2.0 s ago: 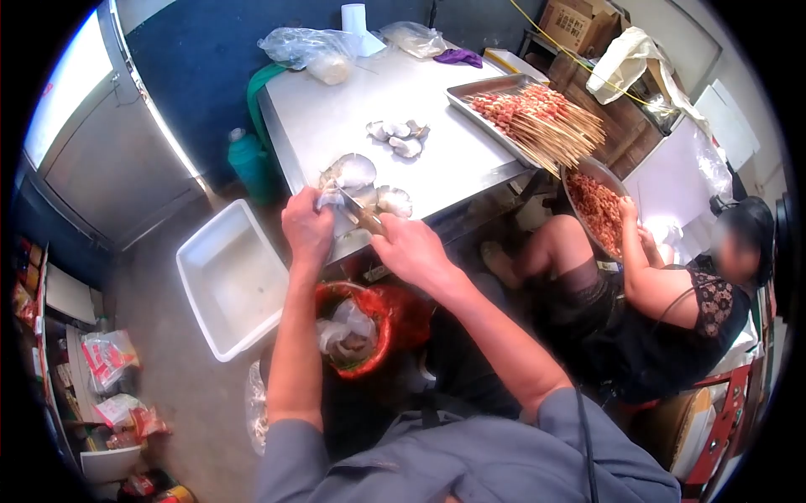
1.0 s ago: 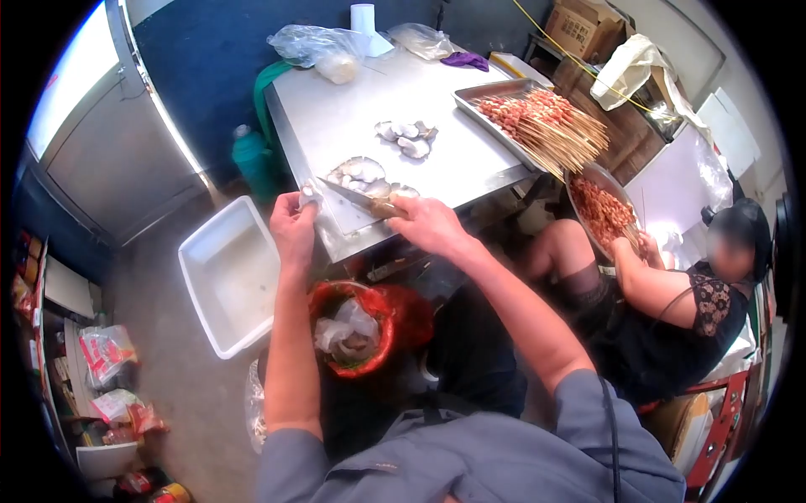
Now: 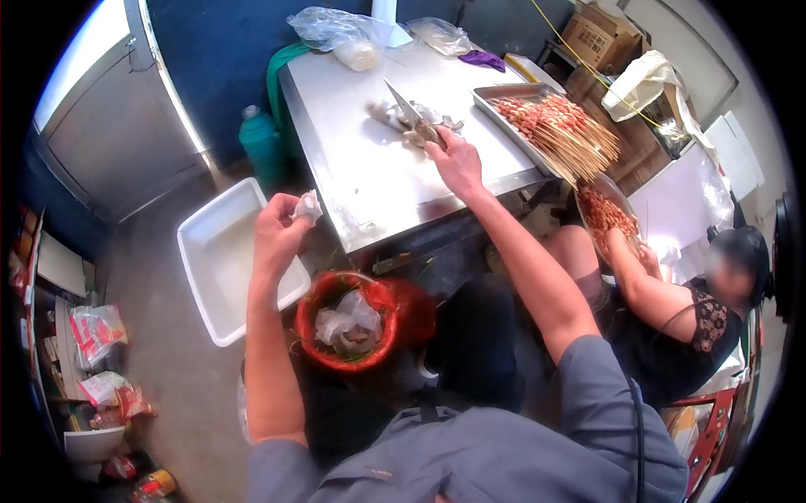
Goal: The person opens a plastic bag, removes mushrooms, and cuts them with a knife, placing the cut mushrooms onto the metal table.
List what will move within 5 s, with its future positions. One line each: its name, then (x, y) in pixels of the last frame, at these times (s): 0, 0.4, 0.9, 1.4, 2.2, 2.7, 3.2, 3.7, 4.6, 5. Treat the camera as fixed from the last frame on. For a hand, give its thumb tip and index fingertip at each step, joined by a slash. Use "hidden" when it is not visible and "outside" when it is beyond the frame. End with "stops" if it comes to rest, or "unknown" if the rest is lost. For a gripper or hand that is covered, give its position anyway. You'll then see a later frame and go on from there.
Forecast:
wooden-handled knife: (417, 121) (416, 141) (437, 136) (439, 138) (434, 140) (432, 140) (430, 137) (428, 140) (418, 141) (417, 142)
small oyster mushroom cluster: (307, 206) (328, 271) hidden hidden hidden hidden hidden hidden hidden hidden
clear plastic bag of mushrooms: (243, 402) (243, 402) (243, 402) (243, 402) (258, 411) (261, 407) (260, 402) (257, 397) stops
left hand: (308, 211)/(302, 207) (324, 281)/(321, 274) (319, 295)/(317, 282) (294, 410)/(293, 408) (322, 423)/(323, 420) (296, 428)/(298, 426) (268, 394)/(256, 388) (261, 388)/(257, 389) (251, 375)/(259, 373) (248, 373)/(255, 370)
right hand: (427, 143)/(435, 127) (430, 175)/(436, 159) (443, 170)/(444, 164) (442, 170)/(441, 170) (438, 169)/(441, 175) (436, 170)/(440, 174) (436, 169)/(441, 171) (435, 171)/(441, 168) (429, 172)/(435, 172) (428, 173)/(434, 173)

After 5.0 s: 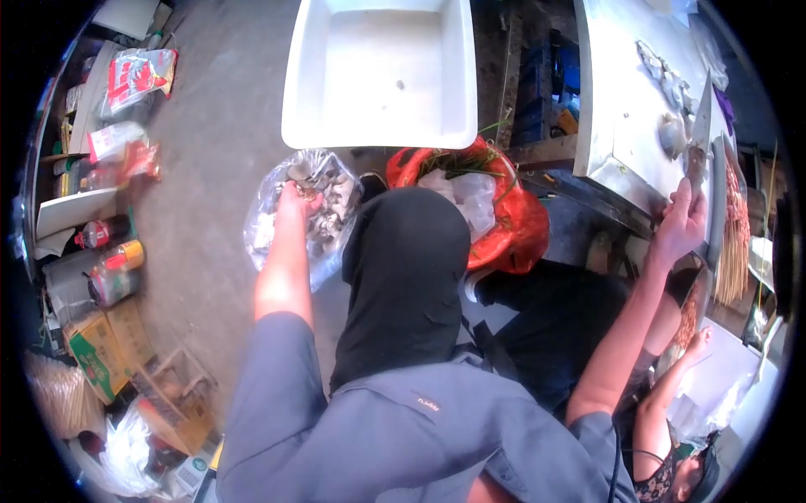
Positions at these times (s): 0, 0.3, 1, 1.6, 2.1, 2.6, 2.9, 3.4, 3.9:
wooden-handled knife: (699, 145) (697, 145) (693, 140) (712, 170) (695, 226) (660, 201) (656, 188) (667, 182) (671, 147)
medium oyster mushroom cluster: (306, 186) (302, 195) (308, 234) (473, 92) (669, 124) (668, 124) (662, 115) (667, 117) (661, 111)
left hand: (293, 178)/(303, 177) (291, 188)/(302, 188) (295, 220)/(308, 223) (438, 130)/(414, 78) (655, 130)/(666, 100) (648, 128)/(660, 94) (642, 121)/(650, 85) (646, 113)/(653, 91) (638, 105)/(643, 87)
right hand: (686, 179)/(683, 181) (686, 181)/(687, 179) (683, 180)/(685, 173) (691, 213)/(688, 200) (667, 273)/(673, 259) (638, 264)/(651, 247) (634, 251)/(649, 232) (645, 244)/(667, 221) (653, 199)/(674, 174)

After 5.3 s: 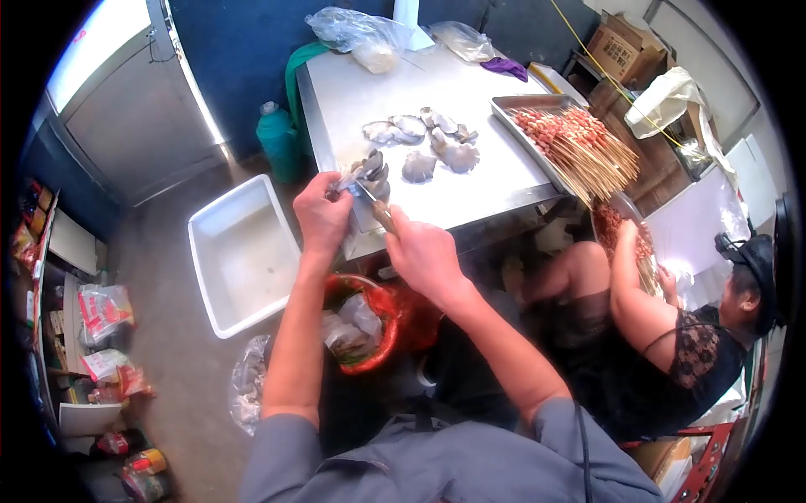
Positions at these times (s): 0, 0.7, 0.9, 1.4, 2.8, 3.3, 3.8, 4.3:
wooden-handled knife: (375, 205) (380, 209) (381, 207) (391, 217) (400, 192) (446, 152) (423, 159) (435, 154)
medium oyster mushroom cluster: (363, 175) (366, 176) (366, 176) (365, 178) (351, 192) (329, 191) (329, 256) hidden
pile of cut mushroom pieces: (424, 140) (424, 140) (424, 140) (424, 140) (416, 145) (440, 121) (436, 108) (436, 108)
left hand: (345, 191)/(339, 178) (349, 190)/(342, 178) (353, 193)/(344, 175) (352, 196)/(346, 181) (352, 199)/(348, 180) (341, 199)/(329, 181) (336, 275)/(331, 255) (288, 258)/(289, 245)
right hand: (392, 236)/(393, 211) (400, 236)/(401, 220) (400, 236)/(402, 220) (409, 251)/(412, 224) (426, 216)/(430, 207) (453, 165)/(458, 164) (434, 182)/(438, 178) (440, 179)/(445, 171)

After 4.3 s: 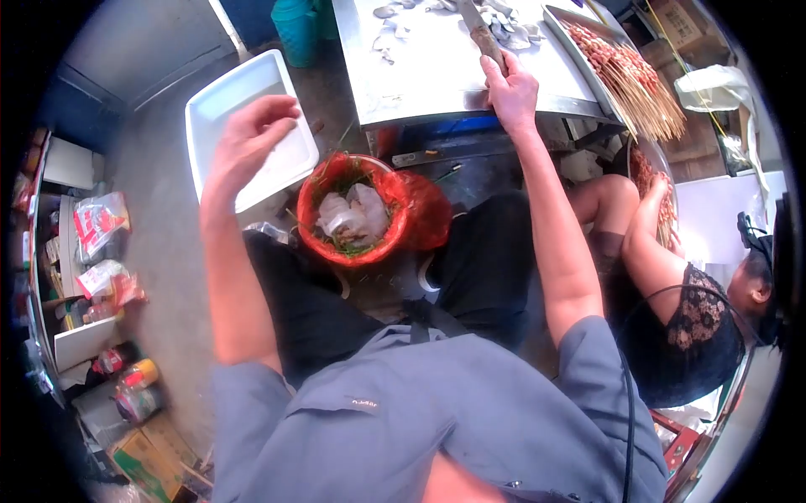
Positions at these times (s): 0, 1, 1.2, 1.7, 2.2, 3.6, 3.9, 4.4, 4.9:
wooden-handled knife: (480, 33) (477, 23) (478, 23) (479, 24) (478, 23) (476, 24) (480, 25) (476, 25) (505, 41)
large oyster mushroom cluster: hidden hidden hidden hidden hidden (251, 285) (235, 277) (189, 238) (315, 29)
clear plastic bag of mushrooms: (267, 234) (244, 289) (245, 286) (241, 284) (235, 278) stops
left hand: (290, 120)/(294, 107) (274, 287)/(274, 281) (275, 286)/(276, 281) (289, 316)/(290, 317) (275, 276)/(271, 262) (268, 289)/(252, 283) (233, 285)/(222, 286) (167, 262)/(170, 245) (277, 35)/(274, 39)
right hand: (483, 58)/(488, 53) (484, 57)/(489, 55) (487, 58)/(491, 57) (486, 57)/(489, 58) (486, 57)/(489, 66) (484, 58)/(487, 67) (485, 59)/(492, 58) (483, 61)/(489, 58) (503, 90)/(500, 83)

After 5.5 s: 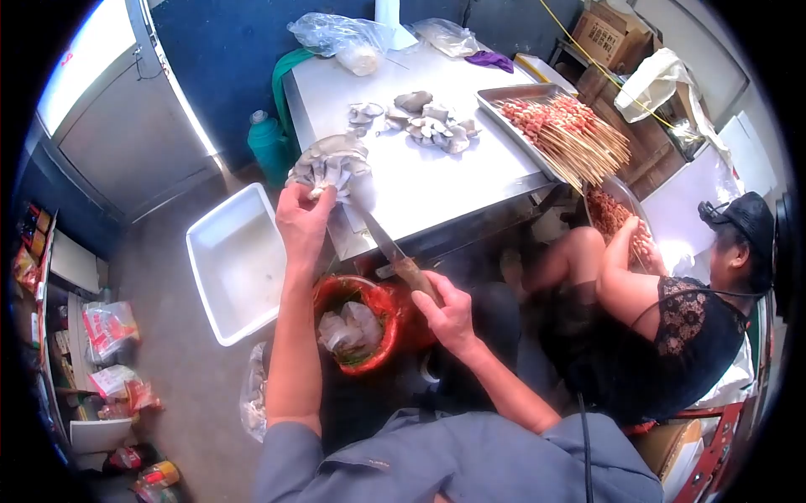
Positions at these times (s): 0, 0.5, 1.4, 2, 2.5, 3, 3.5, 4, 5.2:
wooden-handled knife: (393, 253) (391, 245) (381, 230) (377, 227) (387, 227) (435, 179) (421, 213) (395, 233) (379, 211)
left hand: (330, 193)/(315, 192) (333, 194)/(319, 191) (339, 196)/(326, 197) (335, 197)/(322, 200) (320, 192)/(314, 194) (324, 184)/(323, 183) (323, 186)/(317, 170) (343, 192)/(326, 170) (346, 193)/(338, 182)
right hand: (417, 294)/(421, 274) (411, 281)/(418, 258) (397, 259)/(399, 238) (394, 255)/(400, 243) (412, 251)/(418, 244) (447, 203)/(453, 202) (436, 249)/(443, 230) (414, 270)/(419, 243) (393, 240)/(396, 211)

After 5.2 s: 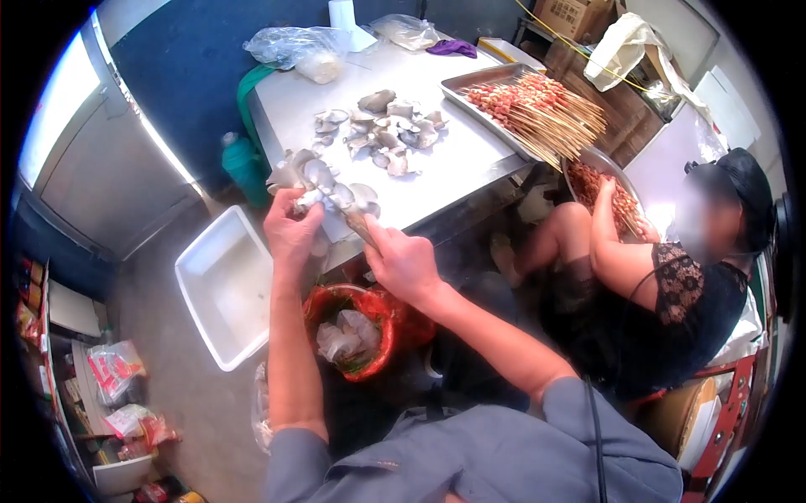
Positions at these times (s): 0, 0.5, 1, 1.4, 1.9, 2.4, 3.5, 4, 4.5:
wooden-handled knife: (353, 219) (362, 208) (387, 211) (377, 219) (369, 216) (370, 217) (366, 222) (365, 221) (371, 224)
large oyster mushroom cluster: (309, 180) (303, 174) (324, 171) (317, 171) (320, 174) stops
left hand: (319, 205)/(309, 196) (310, 187)/(300, 182) (327, 198)/(315, 176) (330, 202)/(310, 182) (328, 199)/(314, 185) stops
right hand: (370, 246)/(369, 217) (390, 239)/(390, 207) (407, 245)/(411, 214) (402, 250)/(402, 219) (397, 251)/(395, 221) (395, 247)/(393, 218) (391, 254)/(395, 236) (386, 245)/(392, 233) (390, 249)/(397, 241)

